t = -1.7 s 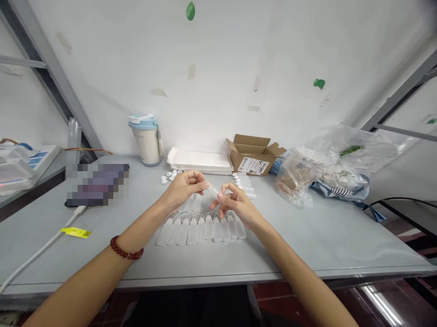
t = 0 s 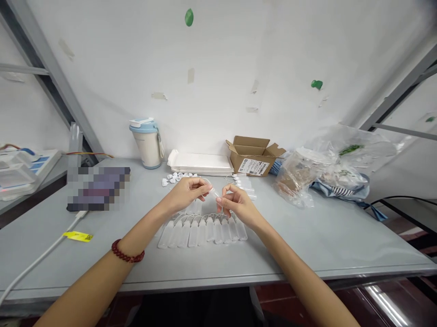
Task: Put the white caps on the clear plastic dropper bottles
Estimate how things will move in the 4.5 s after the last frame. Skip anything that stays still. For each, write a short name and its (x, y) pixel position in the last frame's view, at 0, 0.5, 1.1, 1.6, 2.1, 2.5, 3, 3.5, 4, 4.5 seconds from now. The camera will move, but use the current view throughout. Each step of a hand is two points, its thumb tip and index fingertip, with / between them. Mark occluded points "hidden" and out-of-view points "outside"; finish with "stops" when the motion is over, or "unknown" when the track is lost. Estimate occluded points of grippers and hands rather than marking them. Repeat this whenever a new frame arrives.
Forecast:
clear plastic dropper bottle: (216, 195) (219, 194) (220, 193) (222, 193) (220, 192) (223, 191) (222, 191) (223, 193) (247, 194) (255, 200)
white bottle cap: (211, 190) (212, 191) (213, 191) (214, 191) (213, 191) (215, 191) (215, 191) (215, 192) (240, 195) (247, 198)
left hand: (213, 188)/(211, 193) (215, 186)/(210, 199) (216, 189)/(215, 199) (216, 188)/(211, 202) (216, 187)/(208, 202) (218, 187)/(214, 203) (216, 186)/(210, 203) (217, 193)/(213, 201) (179, 176)/(181, 180) (169, 179)/(170, 178)
right hand: (217, 199)/(226, 199) (221, 192)/(227, 196) (225, 185)/(230, 192) (227, 184)/(230, 191) (223, 192)/(222, 192) (226, 190)/(223, 190) (225, 191)/(222, 194) (224, 193)/(222, 197) (249, 195)/(250, 197) (255, 202)/(260, 198)

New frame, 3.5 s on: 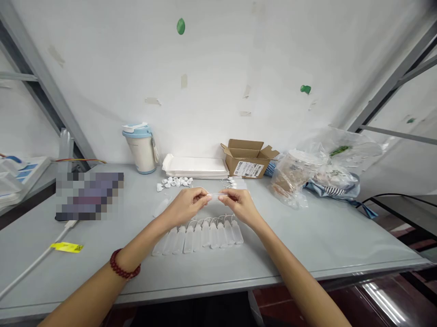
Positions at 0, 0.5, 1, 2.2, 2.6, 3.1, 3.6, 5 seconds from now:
clear plastic dropper bottle: (217, 197) (242, 197) (250, 202) stops
white bottle cap: (210, 196) (235, 198) (242, 201) (241, 201) hidden hidden hidden hidden
clear plastic dropper bottle: (238, 233) (238, 233) (238, 233) (238, 233) (237, 234) (229, 207) (225, 200) (217, 202)
white bottle cap: hidden hidden hidden (172, 188) (179, 186) (199, 194) (207, 197) (210, 199)
left hand: (212, 198)/(208, 206) (173, 181)/(176, 186) (163, 185)/(164, 184) (171, 189)/(176, 187) (178, 187)/(181, 184) (201, 197)/(200, 193) (209, 200)/(208, 198) (211, 200)/(215, 199)
right hand: (218, 197)/(217, 201) (244, 197)/(245, 199) (250, 204)/(255, 200) (237, 227)/(251, 226) (233, 230)/(249, 237) (229, 205)/(240, 211) (222, 199)/(227, 198) (217, 203)/(215, 201)

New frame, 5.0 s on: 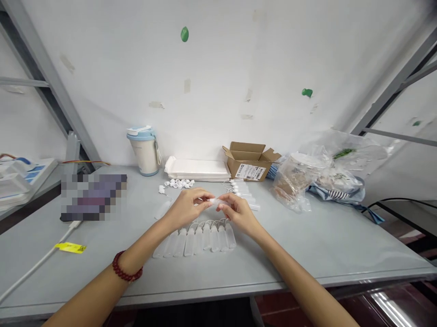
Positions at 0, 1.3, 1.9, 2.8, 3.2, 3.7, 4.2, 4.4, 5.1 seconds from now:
left hand: (213, 201)/(217, 201) (214, 201)/(213, 209) (218, 203)/(217, 206) (218, 199)/(212, 213) (217, 198)/(215, 206) (217, 203)/(216, 208) (217, 201)/(212, 216) (217, 203)/(217, 211) (212, 199)/(212, 203)

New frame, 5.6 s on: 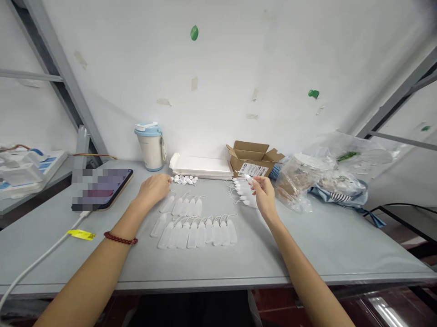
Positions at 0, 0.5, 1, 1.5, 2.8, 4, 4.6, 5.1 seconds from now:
clear plastic dropper bottle: (253, 183) (249, 179) (248, 175) hidden hidden hidden hidden hidden
clear plastic dropper bottle: (232, 232) (232, 232) (232, 232) (233, 231) (218, 201) (222, 193) stops
white bottle cap: hidden hidden hidden (169, 185) (209, 185) (215, 191) (214, 197) (214, 192)
left hand: (168, 183)/(171, 185) (167, 186)/(170, 187) (168, 186)/(168, 185) (169, 187)/(165, 185) (211, 187)/(211, 187) (215, 192)/(212, 198) (214, 199)/(212, 205) (215, 192)/(215, 200)
right hand: (255, 180)/(254, 179) (248, 180)/(247, 177) (254, 173)/(252, 172) (234, 216)/(239, 225) (217, 198)/(214, 208) (224, 193)/(219, 192) (222, 197)/(218, 199) (222, 192)/(217, 194)

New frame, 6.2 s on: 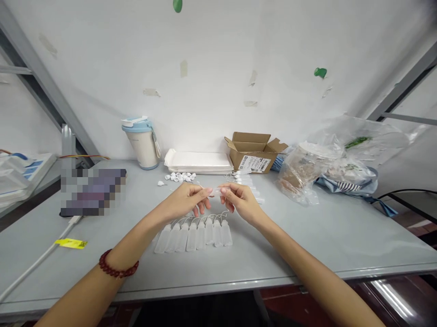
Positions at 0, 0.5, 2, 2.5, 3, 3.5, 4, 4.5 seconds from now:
clear plastic dropper bottle: (218, 193) (220, 195) (220, 195) (222, 196) (223, 188) (252, 175) (248, 178) (247, 177)
white bottle cap: (210, 192) (213, 194) (213, 193) (214, 195) (215, 187) (243, 172) (238, 178) (238, 178)
left hand: (216, 192)/(211, 207) (215, 191)/(204, 210) (214, 193)/(208, 206) (216, 197)/(207, 209) (204, 182)/(202, 196) (164, 187)/(164, 188) (158, 177)/(160, 174) (164, 186)/(168, 186)
right hand: (221, 188)/(217, 193) (223, 183)/(232, 205) (221, 187)/(226, 201) (221, 185)/(234, 198) (225, 184)/(223, 193) (249, 176)/(249, 173) (248, 178)/(243, 175) (248, 180)/(244, 179)

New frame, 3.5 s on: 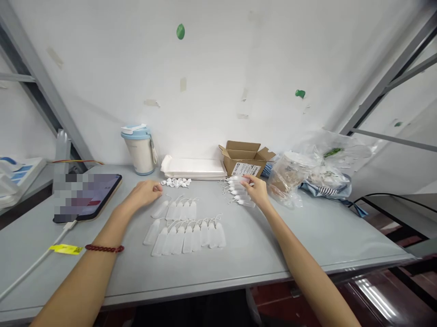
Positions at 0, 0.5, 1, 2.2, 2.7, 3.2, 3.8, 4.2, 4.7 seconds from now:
clear plastic dropper bottle: (221, 235) (221, 235) (221, 235) (221, 235) (221, 236) (224, 221) (211, 202) stops
white bottle cap: (157, 188) (157, 188) (160, 189) (182, 184) (187, 186) (200, 193) (203, 194) (204, 195) (205, 199)
left hand: (161, 192)/(161, 193) (155, 182)/(156, 179) (160, 191)/(164, 191) (183, 184)/(186, 185) (187, 188)/(190, 189) (201, 194)/(202, 193) (204, 194)/(205, 191) (205, 194)/(207, 192) (207, 199)/(210, 198)
right hand: (242, 182)/(241, 178) (241, 183)/(236, 181) (240, 186)/(237, 184) (225, 224)/(237, 233) (221, 233)/(236, 241) (221, 220)/(234, 229) (209, 204)/(211, 207) (208, 202)/(208, 211) (208, 213)/(220, 219)

